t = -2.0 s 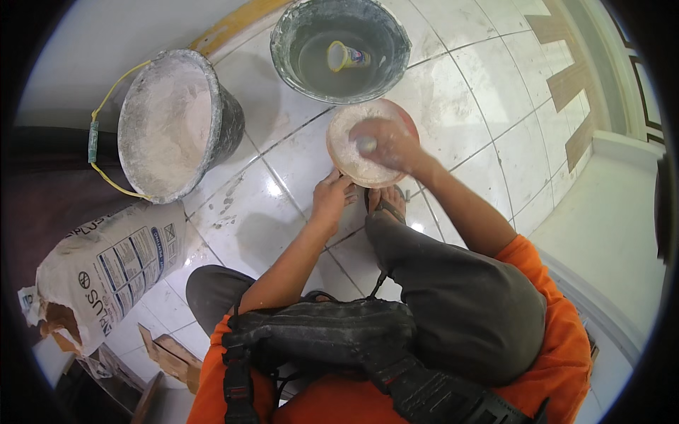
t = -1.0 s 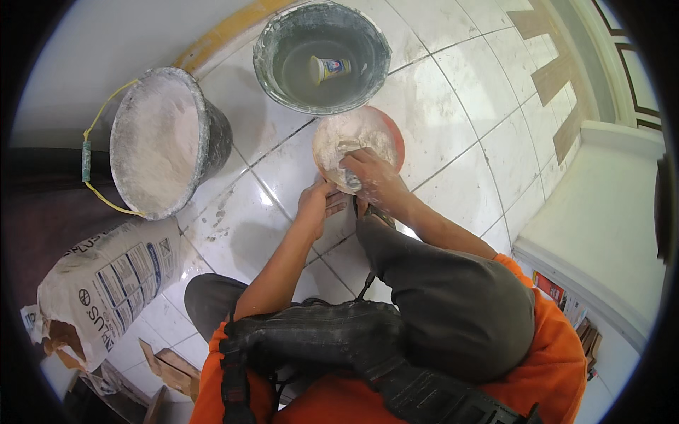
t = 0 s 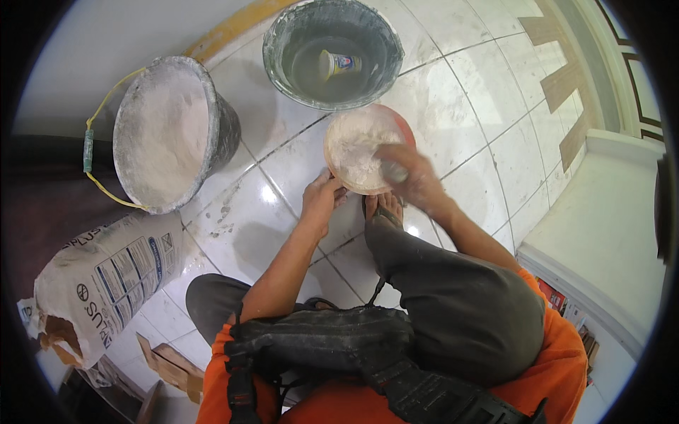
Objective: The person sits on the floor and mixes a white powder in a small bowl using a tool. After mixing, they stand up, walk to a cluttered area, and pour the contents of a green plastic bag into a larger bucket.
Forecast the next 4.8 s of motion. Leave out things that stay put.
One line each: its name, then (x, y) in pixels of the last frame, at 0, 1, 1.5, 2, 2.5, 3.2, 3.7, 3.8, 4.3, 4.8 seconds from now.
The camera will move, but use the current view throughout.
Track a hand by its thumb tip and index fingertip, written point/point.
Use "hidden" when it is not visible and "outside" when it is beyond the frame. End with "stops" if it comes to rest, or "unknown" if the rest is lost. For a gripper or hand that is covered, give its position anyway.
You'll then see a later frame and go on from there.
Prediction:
small pink mixing bowl: (369, 148) (369, 150) (374, 149) (371, 148) (359, 148) stops
putty knife with grey handle: (386, 165) (406, 133) (366, 146) (383, 150) (357, 163) (378, 157) (373, 169) (378, 162) (328, 178) (364, 136)
left hand: (341, 177)/(340, 169) (353, 181)/(345, 173) (357, 182)/(355, 182) (343, 179)/(347, 184) (316, 162)/(318, 161) (311, 153)/(305, 149) (314, 168)/(310, 153) (315, 170)/(310, 157) (314, 174)/(315, 161) (316, 170)/(315, 159)
right hand: (388, 173)/(379, 154) (407, 141)/(408, 131) (368, 150)/(358, 136) (380, 154)/(381, 145) (362, 174)/(356, 162) (386, 166)/(375, 154) (383, 182)/(371, 170) (387, 171)/(375, 158) (339, 200)/(330, 198) (367, 145)/(359, 133)

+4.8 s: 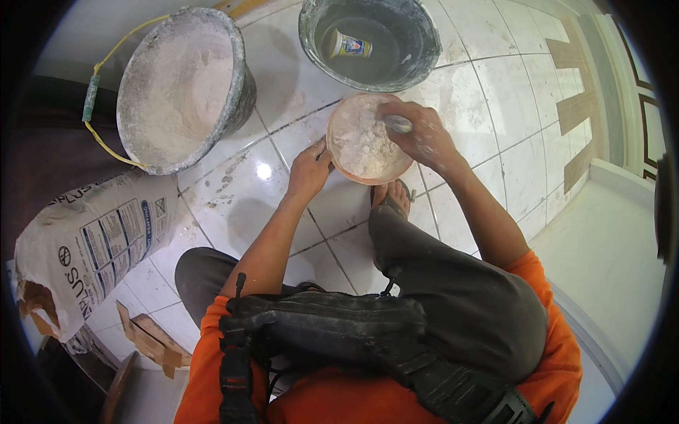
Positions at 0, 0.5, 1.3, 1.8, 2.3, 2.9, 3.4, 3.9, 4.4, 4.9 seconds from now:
small pink mixing bowl: (370, 139) (368, 137) (370, 138) (371, 137) (374, 138) (371, 138) (372, 139) (373, 138) (384, 137) (391, 132)
putty knife with grey handle: (387, 123) (361, 169) (389, 137) (358, 168) (356, 147) (388, 157) (384, 165) (396, 136) (371, 172) (375, 152)
left hand: (327, 151)/(327, 140) (324, 152)/(323, 139) (326, 155)/(323, 140) (328, 151)/(327, 140) (329, 146)/(330, 141) (330, 146)/(328, 139) (329, 144)/(326, 132) (332, 148)/(329, 138) (351, 159)/(353, 162) (364, 164)/(367, 168)
right hand: (389, 132)/(383, 119) (373, 182)/(356, 172) (395, 145)/(387, 131) (367, 187)/(351, 180) (360, 153)/(344, 142) (395, 166)/(384, 153) (388, 168)/(379, 154) (395, 140)/(397, 134) (380, 176)/(375, 164) (374, 161)/(367, 146)

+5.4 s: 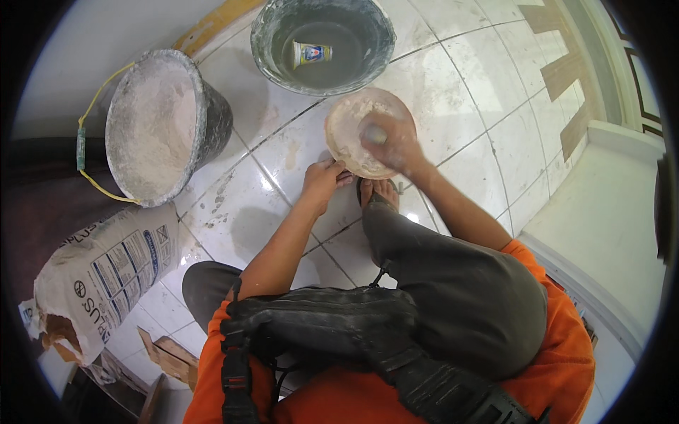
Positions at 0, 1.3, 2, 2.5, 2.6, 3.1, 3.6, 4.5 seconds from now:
small pink mixing bowl: (370, 132) (382, 132) stops
putty knife with grey handle: (370, 134) (396, 148) (399, 99) (390, 156) (402, 140) (391, 150) (401, 148) (425, 128)
left hand: (341, 162)/(347, 163) (369, 177)/(372, 179) (357, 166)/(360, 171) (353, 161)/(357, 164) (352, 162)/(357, 165) (352, 165)/(358, 170) (358, 166)/(364, 171) (358, 169)/(342, 148)
right hand: (364, 141)/(365, 127) (400, 158)/(400, 146) (413, 112)/(405, 106) (394, 165)/(387, 153) (407, 150)/(396, 137) (401, 166)/(395, 149) (409, 160)/(406, 148) (431, 130)/(440, 139)

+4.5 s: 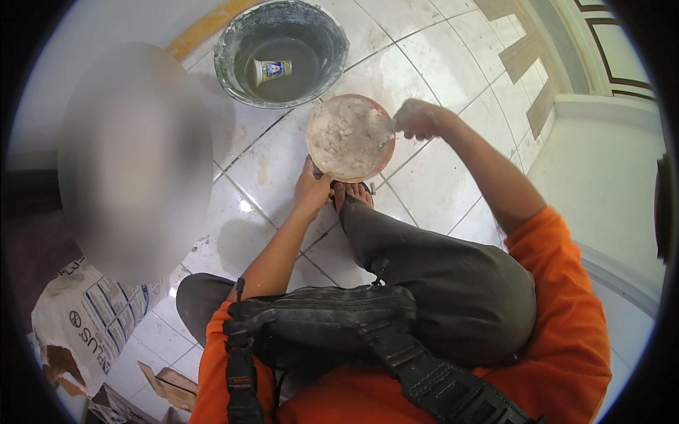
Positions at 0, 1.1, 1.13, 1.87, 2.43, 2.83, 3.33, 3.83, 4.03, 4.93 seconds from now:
small pink mixing bowl: (351, 138) (350, 142) (350, 142) (345, 125) (350, 136) stops
putty knife with grey handle: (389, 126) (375, 125) (376, 122) (354, 138) (333, 123) (365, 133) (364, 166) (371, 136) (369, 144) (356, 155)
left hand: (330, 175)/(313, 157) (327, 174)/(323, 170) (329, 175)/(327, 173) (328, 171)/(318, 158) (315, 159)/(310, 146) (312, 159)/(305, 146) (314, 162)/(303, 146) (315, 164)/(307, 148) (323, 169)/(316, 151) (320, 170)/(307, 149)
right hand: (395, 127)/(405, 134) (384, 139)/(371, 126) (388, 132)/(375, 119) (362, 155)/(358, 146) (352, 137)/(346, 130) (381, 143)/(369, 134) (373, 169)/(365, 160) (382, 141)/(370, 135) (379, 159)/(368, 141) (362, 164)/(357, 160)

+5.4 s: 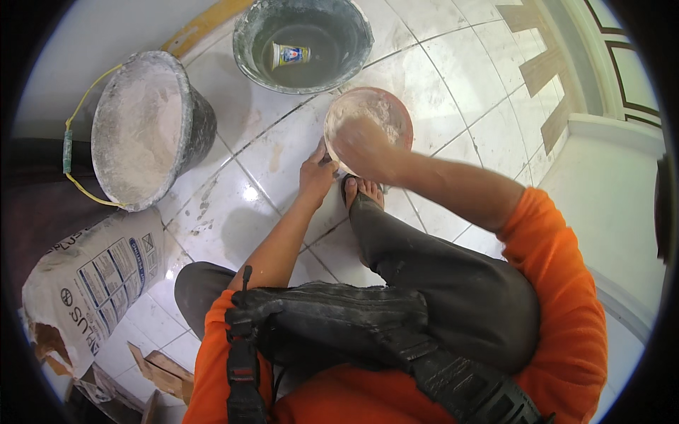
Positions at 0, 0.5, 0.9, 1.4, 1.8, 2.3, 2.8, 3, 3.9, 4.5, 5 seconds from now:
small pink mixing bowl: (368, 131) (366, 134) (366, 127) (364, 123) (340, 132) (341, 134) (337, 136) (338, 136) (339, 135) (354, 120) (366, 130)
putty knife with grey handle: (378, 145) (385, 139) (389, 142) (392, 134) (343, 116) (360, 112) (349, 136) (341, 134) (365, 165) (381, 126) (379, 143)
left hand: (334, 164)/(323, 142) (334, 161)/(322, 145) (327, 144)/(316, 129) (360, 162)/(357, 163) (297, 140)/(298, 135) (296, 138)/(296, 131) (299, 133)/(302, 131) (297, 134)/(302, 133) (302, 138)/(302, 129) (325, 157)/(322, 145) (345, 166)/(348, 159)
right hand: (347, 150)/(343, 144) (382, 153)/(385, 145) (402, 148)/(391, 137) (402, 143)/(395, 129) (357, 127)/(340, 121) (371, 116)/(365, 117) (370, 140)/(355, 138) (363, 143)/(347, 139) (376, 169)/(368, 158) (386, 130)/(381, 123) (392, 154)/(383, 141)

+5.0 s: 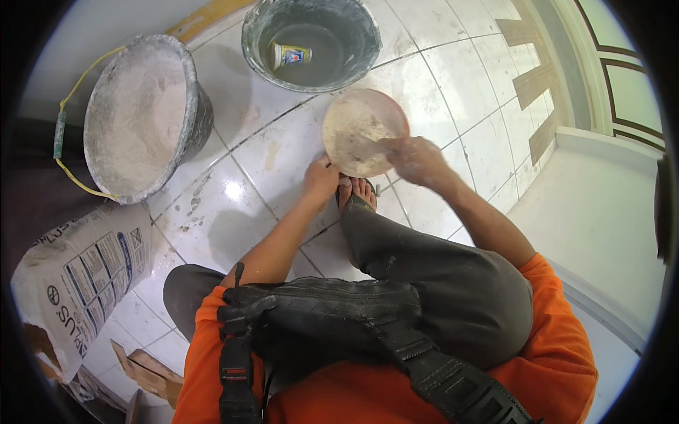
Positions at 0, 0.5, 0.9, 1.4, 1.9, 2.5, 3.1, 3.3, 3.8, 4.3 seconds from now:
small pink mixing bowl: (365, 132) (343, 128) (344, 135) (343, 136) (343, 135) (349, 133) (350, 134) (349, 134) (349, 134) (351, 128)
putty knife with grey handle: (379, 146) (377, 134) (371, 162) (360, 154) (366, 137) (373, 117) (348, 164) (371, 155) (385, 157) (370, 141)
left hand: (343, 167)/(344, 161) (309, 136)/(293, 123) (299, 127)/(299, 116) (299, 125)/(299, 116) (303, 126)/(306, 116) (305, 126)/(305, 118) (307, 130)/(307, 120) (305, 131)/(307, 119) (311, 141)/(310, 137) (311, 143)/(308, 141)
right hand: (392, 158)/(382, 145) (389, 144)/(379, 131) (385, 171)/(373, 157) (375, 160)/(360, 148) (340, 128)/(335, 124) (386, 133)/(372, 121) (370, 180)/(354, 168) (390, 165)/(369, 158) (388, 164)/(391, 161) (386, 130)/(374, 141)

